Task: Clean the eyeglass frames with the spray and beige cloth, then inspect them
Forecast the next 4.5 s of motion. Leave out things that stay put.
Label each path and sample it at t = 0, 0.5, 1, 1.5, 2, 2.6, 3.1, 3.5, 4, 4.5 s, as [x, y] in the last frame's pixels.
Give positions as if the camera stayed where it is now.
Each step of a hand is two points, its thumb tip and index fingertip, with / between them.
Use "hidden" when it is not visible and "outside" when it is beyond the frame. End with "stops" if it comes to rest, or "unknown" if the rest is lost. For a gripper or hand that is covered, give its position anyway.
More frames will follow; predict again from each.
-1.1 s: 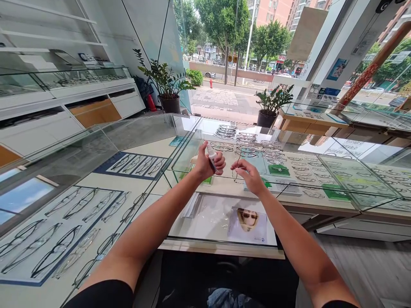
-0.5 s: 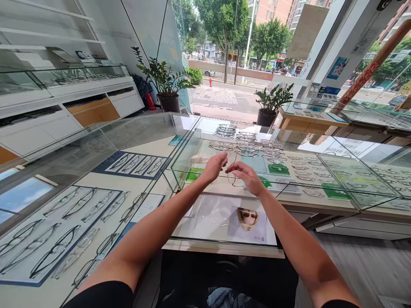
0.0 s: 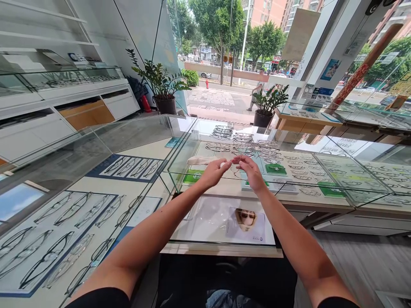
small spray bottle: [222, 165] [185, 146] [178, 145] stops
beige cleaning cloth: [199, 161] [199, 161] [199, 161] [199, 161] [207, 152] [224, 169] [227, 176] stops
left hand: [230, 160]/[225, 170] [192, 146]/[188, 145] [185, 149]/[180, 145] [207, 153]/[208, 149] [208, 149]/[207, 154] [225, 155]/[227, 159] [232, 160]/[236, 169] [235, 161]/[237, 170] [237, 176]/[237, 169] [237, 172]/[236, 174]

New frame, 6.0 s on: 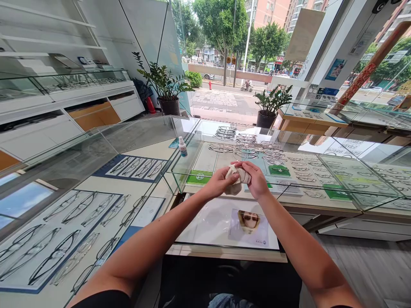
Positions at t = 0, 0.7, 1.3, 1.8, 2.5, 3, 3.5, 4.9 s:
beige cleaning cloth: [234, 180] [228, 176] [235, 180] [234, 179] [230, 177] [233, 177] [226, 169] [229, 170]
left hand: [241, 174]/[238, 177] [237, 167]/[236, 172] [242, 174]/[241, 177] [245, 178]/[241, 174] [238, 166]/[237, 175] [233, 162]/[235, 172] [219, 152]/[227, 160] [236, 171]/[233, 164]
right hand: [242, 162]/[237, 167] [237, 166]/[229, 165] [242, 162]/[239, 166] [241, 164]/[243, 168] [238, 167]/[241, 170] [243, 162]/[242, 165] [237, 168]/[235, 172] [236, 170]/[236, 173]

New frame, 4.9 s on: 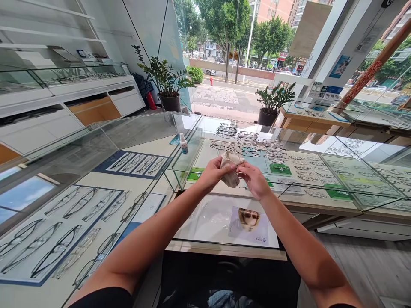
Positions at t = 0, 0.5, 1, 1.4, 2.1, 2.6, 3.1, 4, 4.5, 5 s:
thin metal-rimmed eyeglasses: [236, 170] [234, 173] [233, 179] [233, 178] [235, 173] [232, 174] [239, 166] [237, 165] [247, 165] [254, 154]
beige cleaning cloth: [231, 168] [229, 170] [226, 173] [226, 176] [229, 171] [225, 176] [226, 164] [234, 166] [242, 184] [210, 159]
left hand: [238, 170]/[235, 162] [239, 169]/[234, 164] [237, 162]/[230, 169] [231, 155]/[230, 170] [234, 167]/[233, 165] [232, 155]/[229, 169] [216, 144]/[222, 149] [230, 157]/[239, 157] [243, 171]/[249, 183] [201, 140]/[206, 139]
right hand: [238, 168]/[238, 172] [235, 171]/[235, 173] [230, 174]/[229, 178] [230, 173]/[231, 177] [236, 169]/[236, 172] [227, 175]/[226, 177] [242, 161]/[241, 167] [237, 167]/[236, 171] [248, 161]/[246, 166] [253, 160]/[250, 162]

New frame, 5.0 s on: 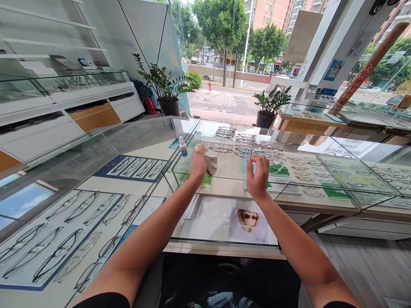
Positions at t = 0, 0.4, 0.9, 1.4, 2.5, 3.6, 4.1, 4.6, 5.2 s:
thin metal-rimmed eyeglasses: [251, 155] [246, 158] [237, 162] [240, 152] [249, 124] [245, 124] [246, 124] [246, 126] [246, 127]
left hand: [199, 143]/[205, 142] [226, 167]/[225, 163] [238, 174]/[233, 158] [239, 164]/[236, 152] [242, 141]/[227, 106] [233, 133]/[225, 104] [236, 132]/[227, 103] [240, 134]/[229, 107] [243, 137]/[231, 108]
right hand: [250, 161]/[247, 163] [248, 162]/[244, 165] [242, 167]/[242, 174] [246, 157]/[245, 162] [261, 140]/[277, 112] [262, 137]/[273, 114] [263, 136]/[272, 115] [265, 135]/[270, 115] [266, 137]/[269, 117]

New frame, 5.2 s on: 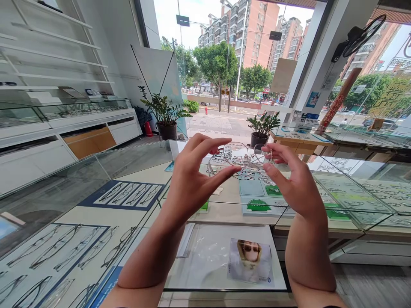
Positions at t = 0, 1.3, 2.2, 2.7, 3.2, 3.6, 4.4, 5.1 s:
thin metal-rimmed eyeglasses: [245, 157] [248, 154] [247, 153] [250, 147] [237, 169] [245, 185] [240, 182] [241, 186]
left hand: [244, 167]/[232, 141] [238, 168]/[229, 142] [237, 164]/[228, 136] [238, 158]/[232, 135] [233, 180]/[221, 159] [239, 197]/[226, 173] [236, 193]/[228, 176] unknown
right hand: [264, 164]/[264, 146] [267, 164]/[273, 145] [263, 165]/[271, 146] [259, 160]/[270, 144] [246, 179]/[253, 167] [254, 195]/[260, 179] [266, 181]/[257, 176] [263, 180]/[254, 179]

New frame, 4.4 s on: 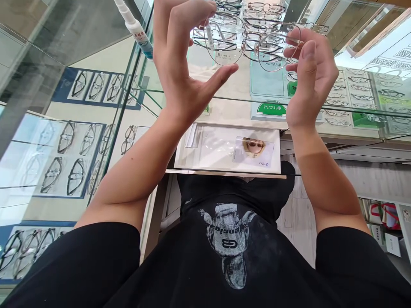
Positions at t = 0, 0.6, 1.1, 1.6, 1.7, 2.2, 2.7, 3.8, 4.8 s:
thin metal-rimmed eyeglasses: [249, 44] [250, 60] [251, 144] [241, 193] [239, 193] [236, 181] [237, 180] [274, 143] [227, 116]
right hand: [308, 49]/[288, 36] [306, 42]/[284, 37] [303, 136]/[286, 133] unknown

